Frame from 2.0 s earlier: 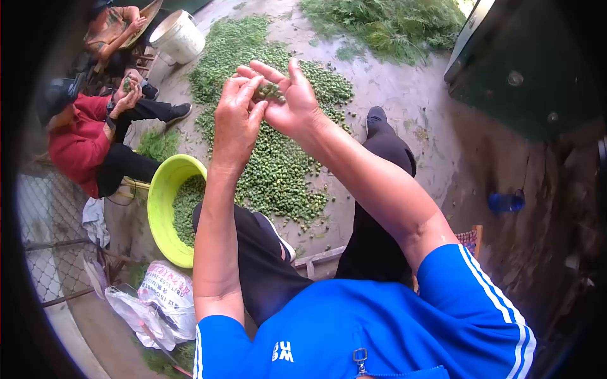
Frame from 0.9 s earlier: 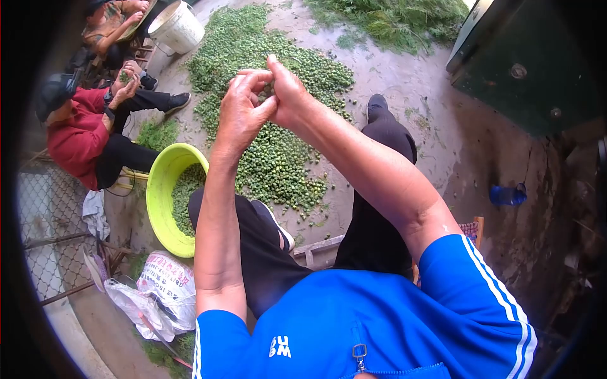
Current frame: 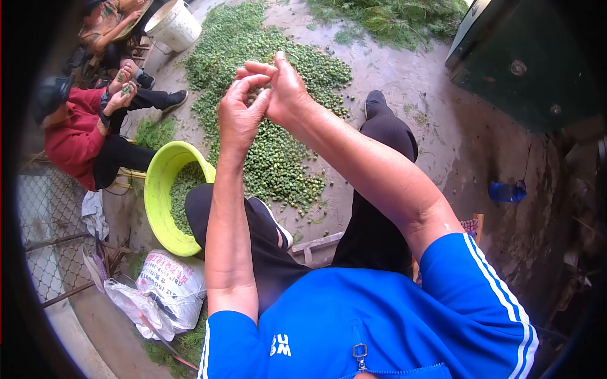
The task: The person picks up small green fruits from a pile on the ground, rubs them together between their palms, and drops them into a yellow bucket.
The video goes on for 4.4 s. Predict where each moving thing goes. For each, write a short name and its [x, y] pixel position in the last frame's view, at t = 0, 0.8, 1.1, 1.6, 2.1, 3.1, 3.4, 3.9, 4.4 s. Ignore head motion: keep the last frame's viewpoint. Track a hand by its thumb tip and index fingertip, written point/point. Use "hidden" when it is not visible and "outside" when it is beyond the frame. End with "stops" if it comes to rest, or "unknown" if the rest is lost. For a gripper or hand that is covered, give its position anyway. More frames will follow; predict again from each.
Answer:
handful of small green fruits: [256, 92] [234, 112] [162, 157] hidden hidden hidden hidden hidden hidden
handful of small green fruits: hidden hidden hidden hidden hidden hidden [276, 150] [246, 90] [262, 86]
left hand: [268, 88]/[265, 79] [224, 97]/[229, 89] [155, 142]/[157, 134] [144, 151]/[144, 147] [290, 142]/[289, 137] [294, 150]/[298, 143] [274, 140]/[275, 138] [225, 78]/[238, 77] [236, 53]/[268, 70]
right hand: [284, 53]/[245, 65] [276, 60]/[245, 66] [260, 63]/[248, 66] [281, 46]/[266, 48] [333, 28]/[312, 31] [357, 25]/[335, 26] [339, 27]/[316, 29] [282, 72]/[263, 80] [260, 69]/[251, 71]

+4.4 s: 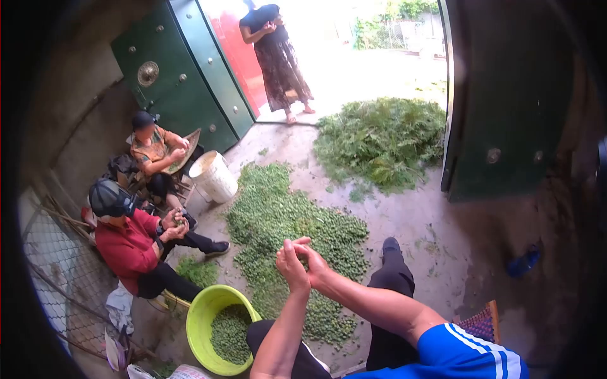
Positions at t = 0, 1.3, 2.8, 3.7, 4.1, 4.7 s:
handful of small green fruits: [302, 260] [301, 244] [299, 254] [297, 257] [294, 255] [292, 251]
left hand: [285, 242]/[305, 252] [294, 255]/[289, 246] [300, 263]/[295, 250] [304, 263]/[299, 251] [300, 260]/[295, 251] [287, 258]/[285, 250]
right hand: [298, 246]/[292, 248] [310, 228]/[295, 224] [300, 236]/[288, 233] [299, 239]/[286, 238] [304, 236]/[285, 238] [305, 238]/[289, 238]

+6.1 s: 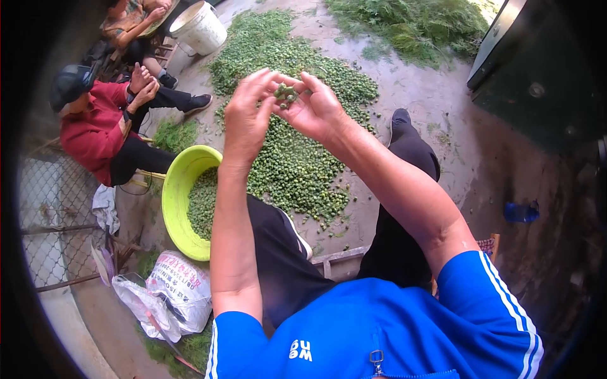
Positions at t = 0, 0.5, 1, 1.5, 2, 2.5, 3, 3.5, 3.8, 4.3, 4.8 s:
handful of small green fruits: [285, 95] [282, 106] [286, 107] [293, 99] [297, 99] [281, 110] [252, 116] [242, 126] [187, 155] hidden hidden
left hand: [271, 98]/[275, 75] [287, 114]/[287, 100] [263, 97]/[264, 88] [287, 106]/[284, 99] [292, 104]/[289, 95] [300, 106]/[299, 96] [245, 98]/[253, 90] [233, 104]/[242, 98] [174, 148]/[181, 142] [157, 144]/[162, 139] [306, 164]/[306, 162]
right hand: [303, 73]/[276, 76] [296, 85]/[276, 89] [299, 83]/[273, 86] [306, 74]/[276, 77] [306, 75]/[273, 79] [304, 79]/[269, 88] [314, 77]/[283, 87] [369, 61]/[349, 62] [362, 54]/[341, 54] [355, 57]/[338, 57] [353, 60]/[335, 62]

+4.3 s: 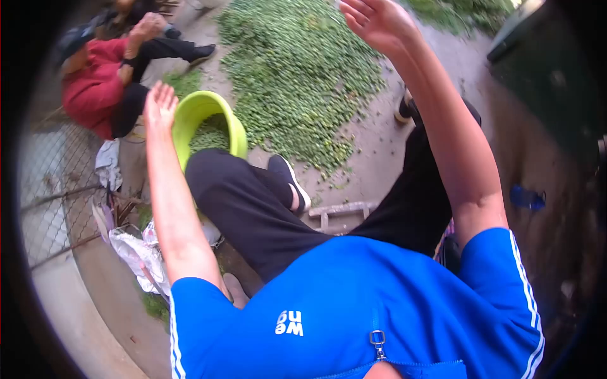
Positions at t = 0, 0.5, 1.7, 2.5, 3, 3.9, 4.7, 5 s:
handful of small green fruits: hidden hidden [308, 130] [296, 32] [281, 43] [283, 32] [284, 40] [282, 44]
left hand: [153, 85]/[160, 81] [310, 109]/[310, 107] [312, 117]/[313, 119] [278, 8]/[295, 10] [219, 18]/[233, 6] [262, 25]/[262, 18] [272, 30]/[270, 22] [271, 30]/[273, 22]
right hand: outside outside outside [301, 9]/[289, 12] [292, 23]/[271, 22] [292, 9]/[265, 6] [290, 16]/[266, 14] [286, 19]/[271, 23]

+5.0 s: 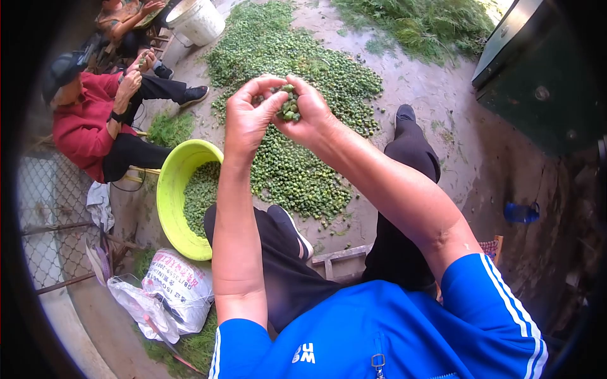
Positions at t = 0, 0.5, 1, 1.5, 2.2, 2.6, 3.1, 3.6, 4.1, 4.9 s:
handful of small green fruits: [288, 104] [286, 104] [285, 102] [291, 105] [301, 101] [304, 98] [321, 96] [325, 98] [350, 101] [332, 76]
left hand: [282, 94]/[282, 83] [241, 81]/[262, 76] [161, 137]/[152, 131] [278, 98]/[278, 90] [286, 94]/[284, 87] [278, 81]/[276, 77] [298, 57]/[294, 58] [305, 45]/[298, 46] [387, 47]/[392, 26] [329, 89]/[326, 76]
right hand: [291, 76]/[276, 80] [294, 80]/[268, 79] [294, 76]/[262, 77] [295, 75]/[269, 77] [310, 73]/[283, 74] [315, 73]/[289, 74] [320, 59]/[305, 68] [322, 66]/[309, 74] [348, 53]/[330, 54] [345, 55]/[321, 50]

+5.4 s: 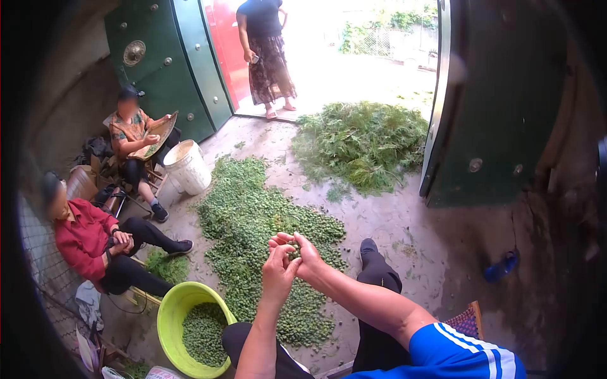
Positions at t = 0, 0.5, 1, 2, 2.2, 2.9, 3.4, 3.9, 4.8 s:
handful of small green fruits: [293, 252] [289, 248] [288, 245] [286, 245] [285, 250] [290, 261] [288, 264] [281, 253] [275, 256]
left hand: [299, 259]/[292, 251] [267, 248]/[273, 242] [274, 254]/[274, 251] [282, 255]/[278, 246] [286, 255]/[281, 244] [299, 267]/[293, 256] [295, 268]/[292, 258] [258, 251]/[265, 242] [177, 273]/[186, 259]
right hand: [296, 233]/[281, 236] [294, 233]/[279, 233] [295, 228]/[279, 226] [292, 229]/[276, 227] [288, 234]/[271, 233] [292, 242]/[277, 243] [290, 243]/[274, 246] [286, 238]/[269, 240] [281, 242]/[261, 243]

